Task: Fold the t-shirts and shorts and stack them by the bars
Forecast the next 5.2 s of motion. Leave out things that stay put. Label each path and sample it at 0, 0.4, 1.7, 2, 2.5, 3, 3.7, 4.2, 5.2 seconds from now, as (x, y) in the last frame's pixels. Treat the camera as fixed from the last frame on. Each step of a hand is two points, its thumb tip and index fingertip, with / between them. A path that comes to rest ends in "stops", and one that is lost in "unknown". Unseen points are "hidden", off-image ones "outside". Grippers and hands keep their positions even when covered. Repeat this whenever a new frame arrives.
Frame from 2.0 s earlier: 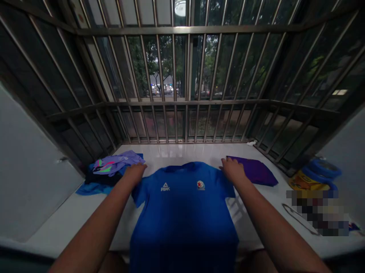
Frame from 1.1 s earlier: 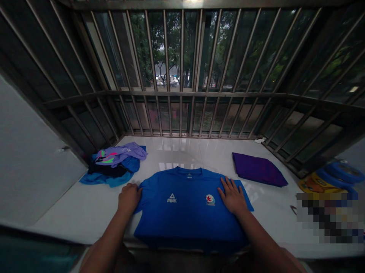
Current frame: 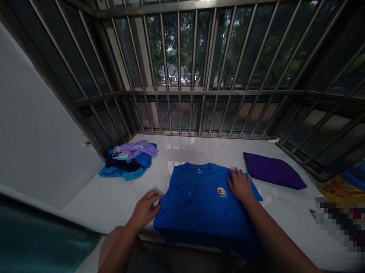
blue t-shirt with white logos: (205, 208) (202, 210) (213, 208) (196, 206) (195, 205) (194, 207) (199, 209) (201, 212) (192, 204)
left hand: (158, 204)/(164, 197) (157, 202)/(164, 200) (180, 182)/(178, 173) (175, 180)/(172, 170) (175, 179)/(172, 169) (175, 180)/(172, 169) (219, 176)/(217, 175) (227, 175)/(227, 168) unknown
right hand: (227, 177)/(228, 170) (176, 173)/(180, 173) (186, 190)/(186, 188) (227, 183)/(232, 180) (227, 191)/(225, 186) (240, 215)/(241, 217) (238, 211)/(236, 211) (237, 211)/(237, 211) (222, 173)/(224, 171)

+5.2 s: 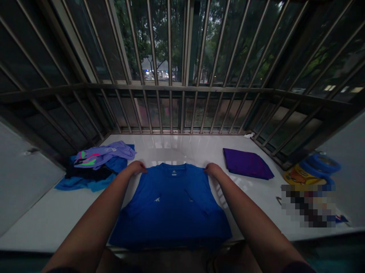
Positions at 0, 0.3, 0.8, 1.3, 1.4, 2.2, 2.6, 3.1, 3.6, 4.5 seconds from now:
blue t-shirt with white logos: (173, 206) (175, 202) (176, 209) (176, 210) (176, 210) (179, 198) (181, 207) (182, 211) (179, 189) (180, 198)
right hand: (203, 171)/(205, 168) (201, 159)/(204, 157) (220, 202)/(217, 202) (207, 178)/(209, 175) (207, 176)/(207, 174) (210, 155)/(209, 154) (228, 201)/(225, 198) (231, 224)/(227, 222) (219, 200)/(216, 198) (224, 218)/(223, 218)

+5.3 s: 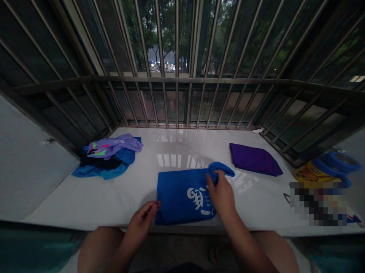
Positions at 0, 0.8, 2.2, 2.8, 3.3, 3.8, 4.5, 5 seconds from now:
blue t-shirt with white logos: (187, 195) (180, 195) (261, 140) (258, 158) stops
lavender t-shirt with neon print: (113, 146) (113, 146) (113, 146) (113, 146) (117, 144) (186, 190) stops
left hand: (156, 205)/(160, 203) (158, 183)/(164, 181) (244, 144)/(247, 144) (171, 172)/(174, 169) (109, 152)/(108, 152) (180, 214)/(191, 207) (151, 173)/(151, 172) (151, 173)/(151, 171)
right hand: (208, 176)/(210, 174) (161, 228)/(156, 215) (290, 148)/(280, 142) (237, 199)/(237, 196) (240, 199)/(239, 198) (232, 197)/(231, 194) (222, 193)/(221, 193) (221, 193)/(220, 191)

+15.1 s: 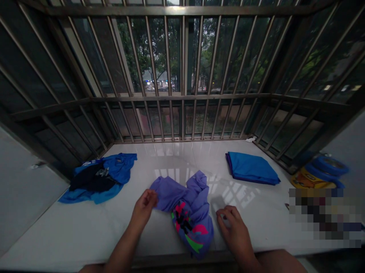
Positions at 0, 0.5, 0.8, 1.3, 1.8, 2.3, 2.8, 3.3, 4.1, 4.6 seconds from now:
lavender t-shirt with neon print: (187, 209) (184, 210) (176, 225) (177, 248) (193, 265) (196, 267) outside outside outside outside
left hand: (159, 197)/(157, 196) (170, 223)/(173, 204) (154, 244)/(159, 228) (191, 262)/(186, 230) (190, 229)/(185, 226) (191, 233)/(186, 229) (197, 254)/(195, 232) (206, 271)/outside outside outside
right hand: (218, 214)/(216, 215) (201, 248)/(193, 244) (210, 258)/(196, 244) (194, 244)/(196, 222) (202, 242)/(206, 229) (207, 241)/(214, 244) (215, 242)/(225, 253) (213, 243)/(215, 246) (213, 264)/outside (212, 267)/outside

